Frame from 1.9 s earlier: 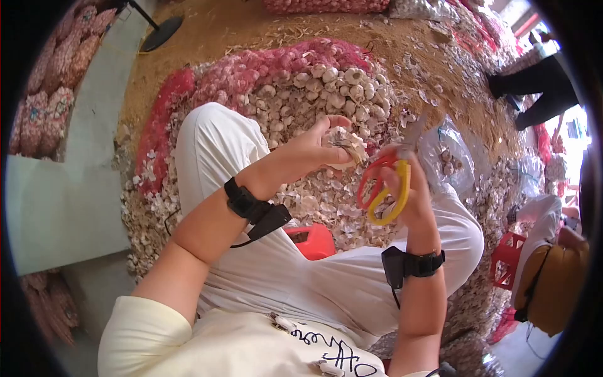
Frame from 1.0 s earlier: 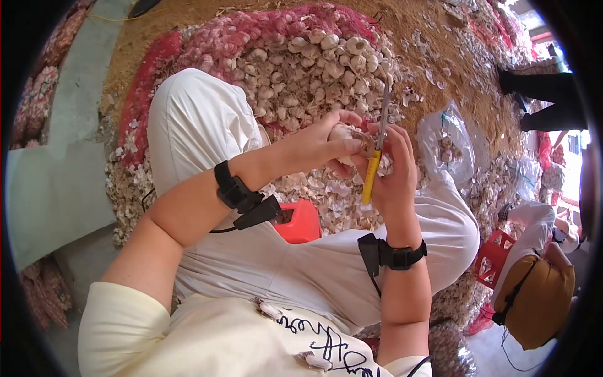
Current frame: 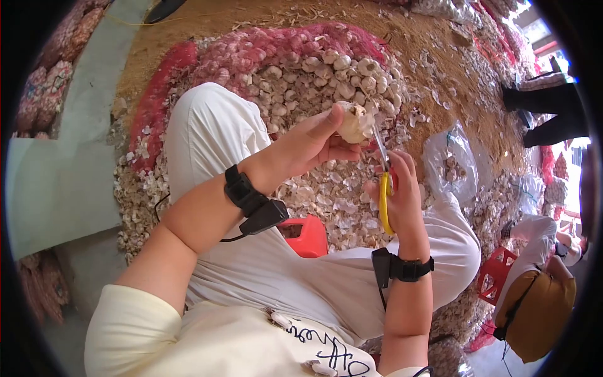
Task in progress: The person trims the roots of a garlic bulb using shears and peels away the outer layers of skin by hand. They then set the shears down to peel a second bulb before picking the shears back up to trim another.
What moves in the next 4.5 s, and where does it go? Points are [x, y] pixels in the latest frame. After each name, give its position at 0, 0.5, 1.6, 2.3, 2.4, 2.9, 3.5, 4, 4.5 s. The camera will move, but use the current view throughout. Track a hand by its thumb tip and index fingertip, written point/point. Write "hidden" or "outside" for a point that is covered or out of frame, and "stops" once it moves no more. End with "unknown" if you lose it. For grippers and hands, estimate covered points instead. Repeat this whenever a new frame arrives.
shears with yellow and red handles: [385, 173] [375, 179] [373, 176] [364, 177] stops
large garlic bulb: [355, 123] [353, 129] [348, 131] [353, 147] [356, 157] [358, 166] [366, 160] [374, 157] [373, 162]
left hand: [333, 103]/[361, 130] [365, 153]/[358, 119] [340, 104]/[362, 128] [341, 112]/[364, 135] [349, 123]/[366, 147] [359, 133]/[372, 161] [370, 164]/[371, 146] [359, 138]/[364, 146] [366, 148]/[372, 153]
right hand: [363, 184]/[384, 154] [353, 181]/[375, 154] [366, 181]/[379, 168] [360, 176]/[382, 138] [355, 179]/[371, 143] [399, 157]/[397, 151] [362, 173]/[375, 148] [387, 163]/[375, 142] [391, 159]/[379, 139]

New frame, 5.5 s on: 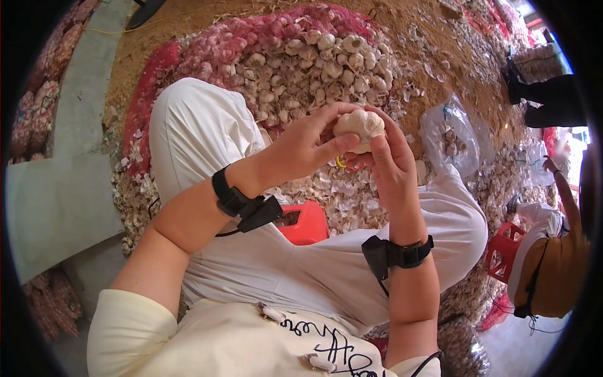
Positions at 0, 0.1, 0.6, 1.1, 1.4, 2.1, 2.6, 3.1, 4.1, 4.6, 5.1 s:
large garlic bulb: [359, 130] [359, 130] [351, 143] [352, 129] [354, 135] [357, 130] [343, 128] [346, 139] [350, 139] [336, 128] [353, 131]
left hand: [355, 141]/[355, 114] [355, 141]/[355, 114] [357, 149]/[349, 122] [343, 117]/[352, 107] [359, 150]/[353, 110] [354, 134]/[361, 107] [338, 116]/[361, 110] [348, 131]/[363, 118] [345, 112]/[368, 140] [327, 95]/[358, 128] [358, 148]/[357, 108]
right hand: [379, 133]/[366, 110] [380, 134]/[366, 110] [368, 140]/[363, 122] [359, 143]/[361, 112] [360, 149]/[363, 116] [382, 135]/[378, 129] [389, 132]/[389, 123] [363, 140]/[367, 134] [373, 133]/[361, 142] [383, 135]/[367, 138] [370, 136]/[364, 112]

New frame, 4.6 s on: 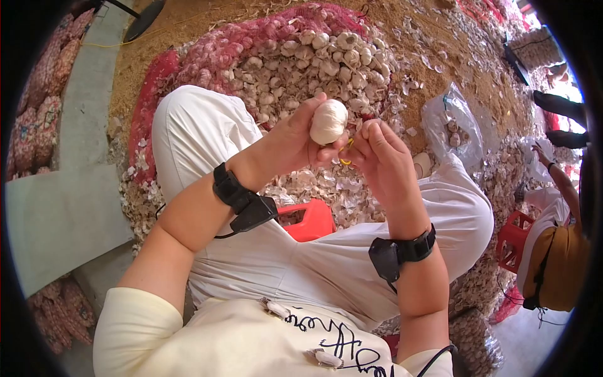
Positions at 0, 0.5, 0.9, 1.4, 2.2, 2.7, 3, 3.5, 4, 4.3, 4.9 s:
shears with yellow and red handles: [349, 149] [349, 149] [349, 149] [349, 149] [349, 149] [349, 149] [349, 149] [349, 149] [391, 114] [421, 91] [336, 143]
large garlic bulb: [329, 123] [346, 124] [352, 123] [386, 124] hidden hidden hidden hidden hidden hidden hidden
small garlic bulb: hidden hidden hidden hidden hidden hidden [366, 132] [353, 142] hidden hidden hidden
left hand: [317, 91]/[351, 121] [351, 140]/[349, 102] [347, 132]/[350, 103] [336, 117]/[342, 106] [343, 112]/[346, 110] [327, 154]/[329, 144] [369, 119]/[373, 129] [359, 144]/[348, 137] [352, 148]/[348, 144] [356, 144]/[356, 137] [344, 135]/[344, 140]
right hand: [376, 125]/[360, 130] [363, 128]/[357, 104] [373, 123]/[353, 109] [397, 120]/[381, 115] [466, 100]/[456, 88] [480, 101]/[467, 89] [473, 94]/[463, 85] [476, 110]/[467, 101] [468, 108]/[457, 107] [462, 96]/[451, 87] [353, 170]/[345, 116]

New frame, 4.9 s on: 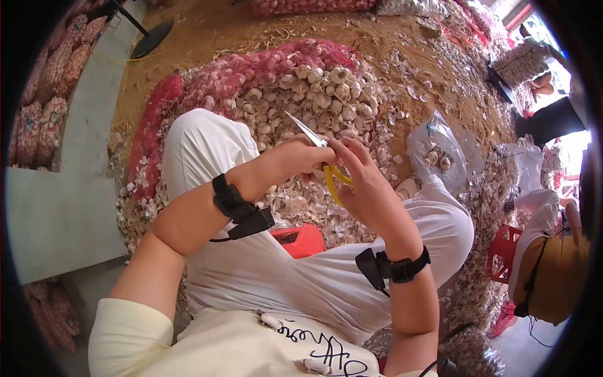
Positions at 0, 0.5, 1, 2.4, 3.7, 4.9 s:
shears with yellow and red handles: [327, 156] [361, 150] [340, 161] [363, 158] [361, 158] [336, 162]
small garlic bulb: hidden [310, 128] [312, 116] [324, 135] [333, 154] [309, 118]
left hand: [334, 157]/[334, 162] [300, 103]/[323, 116] [300, 109]/[320, 104] [328, 155]/[328, 119] [331, 168]/[337, 140] [316, 137]/[304, 107]
right hand: [341, 186]/[335, 141] [345, 157]/[355, 135] [320, 180]/[338, 141] [339, 160]/[352, 146] [339, 161]/[347, 143] [324, 171]/[338, 148]

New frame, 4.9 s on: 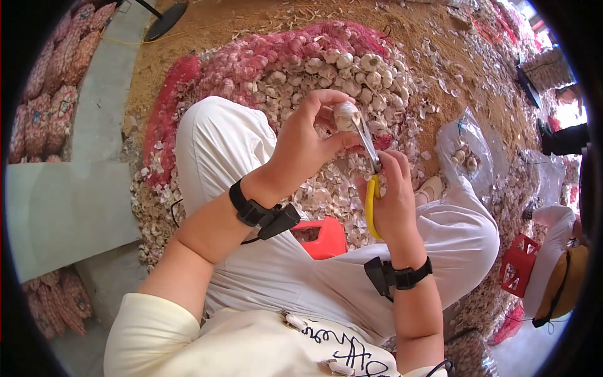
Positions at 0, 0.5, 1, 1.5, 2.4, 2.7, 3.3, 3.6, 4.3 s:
small garlic bulb: [347, 117] [358, 135] [360, 131] [359, 130] [354, 121] [350, 117] [357, 127] [356, 122] [355, 122]
left hand: [353, 140]/[342, 104] [364, 158]/[355, 118] [368, 153]/[357, 114] [366, 148]/[355, 116] [342, 112]/[356, 108] [343, 112]/[352, 102] [361, 143]/[357, 112] [355, 130]/[353, 104] [358, 138]/[356, 108]
right hand: [359, 178]/[378, 154] [353, 178]/[370, 160] [351, 175]/[357, 166] [353, 174]/[358, 165] [348, 183]/[375, 155] [342, 187]/[372, 154] [346, 183]/[370, 158] [349, 179]/[369, 163] [345, 184]/[374, 154]

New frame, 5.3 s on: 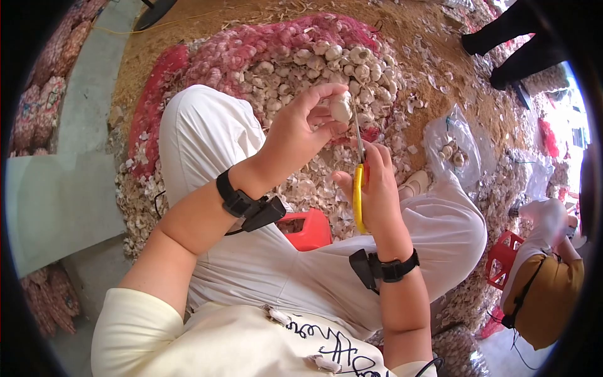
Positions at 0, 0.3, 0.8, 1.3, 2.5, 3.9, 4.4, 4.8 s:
shears with yellow and red handles: [361, 164] [361, 164] [358, 168] [367, 156] hidden hidden hidden [343, 172]
small garlic bulb: [341, 107] [344, 108] [342, 109] [338, 107] [360, 152] [364, 144] [362, 146] [440, 152]
left hand: [340, 126]/[343, 90] [342, 128]/[346, 94] [348, 127]/[346, 94] [340, 114]/[343, 95] [358, 169]/[369, 133] [362, 166]/[372, 130] [358, 163]/[369, 130] [352, 152]/[360, 135]
right hand: [331, 175]/[360, 143] [334, 170]/[362, 140] [333, 170]/[358, 147] [348, 167]/[367, 151] [375, 149]/[368, 131] [400, 145]/[398, 142] [377, 147]/[372, 130] [446, 163]/[437, 156]

